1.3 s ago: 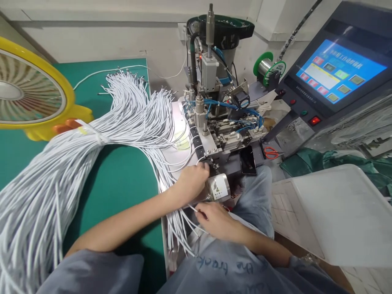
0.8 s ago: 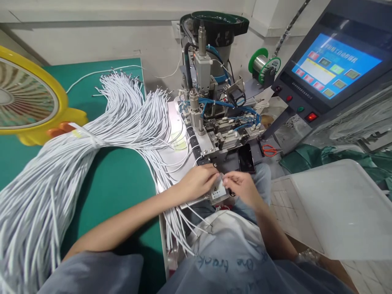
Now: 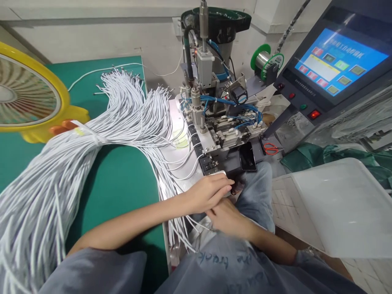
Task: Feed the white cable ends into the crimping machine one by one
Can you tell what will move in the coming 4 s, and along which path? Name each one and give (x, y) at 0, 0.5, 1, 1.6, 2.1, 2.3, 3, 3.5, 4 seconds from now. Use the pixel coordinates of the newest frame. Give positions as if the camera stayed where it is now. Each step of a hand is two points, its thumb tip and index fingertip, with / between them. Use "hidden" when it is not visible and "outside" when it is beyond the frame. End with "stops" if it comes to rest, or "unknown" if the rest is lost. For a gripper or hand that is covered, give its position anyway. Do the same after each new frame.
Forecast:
white cable: (191, 173) (222, 168) (222, 164) (221, 164) (220, 165) (220, 164) (217, 163) stops
left hand: (230, 187)/(236, 185) (220, 169)/(221, 173) (219, 167)/(224, 169) (219, 168)/(222, 169) (212, 169)/(218, 172) (216, 168)/(219, 172) (213, 165)/(215, 169) (205, 167)/(208, 169) (205, 167)/(213, 165)
right hand: (208, 206)/(203, 203) (223, 168)/(223, 166) (223, 164)/(219, 166) (221, 162)/(217, 164) (221, 164)/(220, 170) (221, 163)/(218, 167) (220, 161)/(222, 170) (220, 160)/(218, 162) (217, 160)/(218, 163)

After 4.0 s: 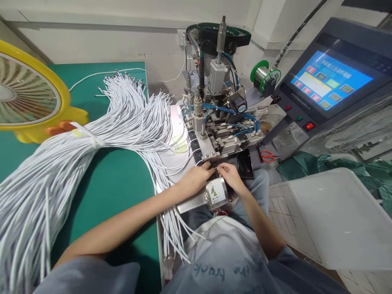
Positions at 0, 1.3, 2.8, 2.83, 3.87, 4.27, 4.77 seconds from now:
white cable: (216, 168) (215, 169) (178, 172) (178, 172) (187, 176) (187, 176) hidden
white cable: hidden hidden hidden hidden (226, 187) (225, 173) (222, 172)
left hand: (205, 174)/(212, 172) (204, 174)/(214, 172) (198, 174)/(199, 179) (197, 173)/(199, 177) (223, 192)/(227, 193) (219, 173)/(223, 178) (219, 174)/(224, 177)
right hand: (217, 168)/(217, 170) (217, 168)/(217, 170) (228, 170)/(226, 177) (225, 175)/(223, 181) (225, 189)/(227, 182) (227, 171)/(222, 173) (223, 173)/(220, 175)

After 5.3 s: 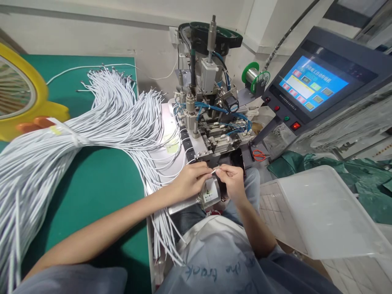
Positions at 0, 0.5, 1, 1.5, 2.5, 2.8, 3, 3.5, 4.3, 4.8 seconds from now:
white cable: (214, 171) (213, 170) (213, 170) (213, 167) (208, 168) stops
left hand: (212, 174)/(216, 176) (205, 173)/(209, 174) (211, 174)/(214, 177) (209, 171)/(213, 173) (200, 173)/(206, 173) (198, 174)/(207, 170) (197, 174)/(207, 170) (198, 173)/(206, 172) (191, 175)/(193, 179) (191, 175)/(192, 180)
right hand: (216, 170)/(213, 174) (216, 169)/(219, 180) (215, 168)/(213, 167) (218, 165)/(217, 168) (209, 167)/(210, 170) (208, 167)/(210, 170) (208, 167)/(210, 170) (207, 166)/(209, 168) (213, 164)/(213, 169) (214, 167)/(210, 169)

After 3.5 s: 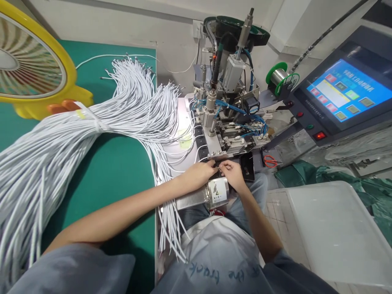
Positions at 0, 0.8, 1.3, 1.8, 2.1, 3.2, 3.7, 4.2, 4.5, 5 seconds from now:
white cable: (218, 167) (216, 169) (217, 168) (210, 164) (178, 165) hidden hidden hidden hidden hidden
left hand: (208, 171)/(216, 171) (202, 172)/(203, 177) (202, 172)/(202, 177) (199, 171)/(200, 173) (196, 165)/(199, 165) (223, 172)/(227, 172) (220, 172)/(226, 172) (217, 171)/(217, 171) (222, 171)/(222, 173) (211, 171)/(212, 174)
right hand: (218, 165)/(220, 167) (224, 164)/(223, 169) (225, 167)/(221, 168) (232, 171)/(228, 174) (183, 225)/(182, 229) (229, 168)/(222, 169) (229, 167)/(226, 174) (228, 167)/(231, 180) (227, 164)/(223, 171) (222, 167)/(221, 168)

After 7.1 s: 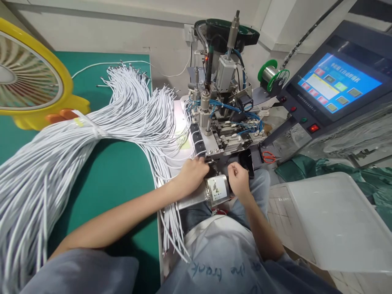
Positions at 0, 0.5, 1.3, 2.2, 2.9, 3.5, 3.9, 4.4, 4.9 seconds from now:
white cable: hidden hidden (230, 175) (227, 170) (223, 169) (222, 165) (222, 167) (225, 167) (225, 165)
left hand: (198, 169)/(200, 171) (200, 164)/(199, 166) (226, 175)/(229, 170) (218, 170)/(226, 172) (220, 171)/(223, 172) (216, 166)/(215, 170) (219, 171)/(221, 173) (222, 173)/(220, 178) (221, 171)/(223, 173)
right hand: (229, 167)/(229, 173) (181, 225)/(179, 221) (228, 175)/(230, 175) (228, 170)/(228, 175) (226, 168)/(222, 169) (225, 165)/(223, 173) (225, 164)/(223, 171) (226, 165)/(228, 155) (230, 165)/(228, 167)

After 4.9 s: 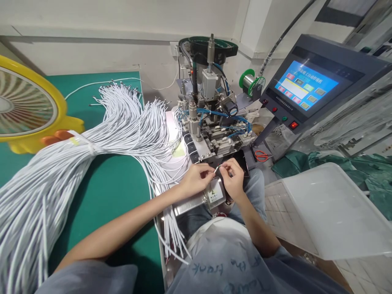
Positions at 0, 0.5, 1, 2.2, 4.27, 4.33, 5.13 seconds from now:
white cable: (217, 167) (215, 169) (212, 169) (211, 169) (210, 172) (177, 172) (174, 174)
left hand: (214, 173)/(216, 176) (210, 173)/(212, 177) (204, 175)/(210, 174) (202, 175)/(209, 172) (195, 176)/(196, 181) (194, 175)/(195, 179) (198, 176)/(196, 181)
right hand: (222, 167)/(220, 169) (218, 168)/(218, 170) (214, 169)/(214, 171) (213, 167)/(214, 169) unknown

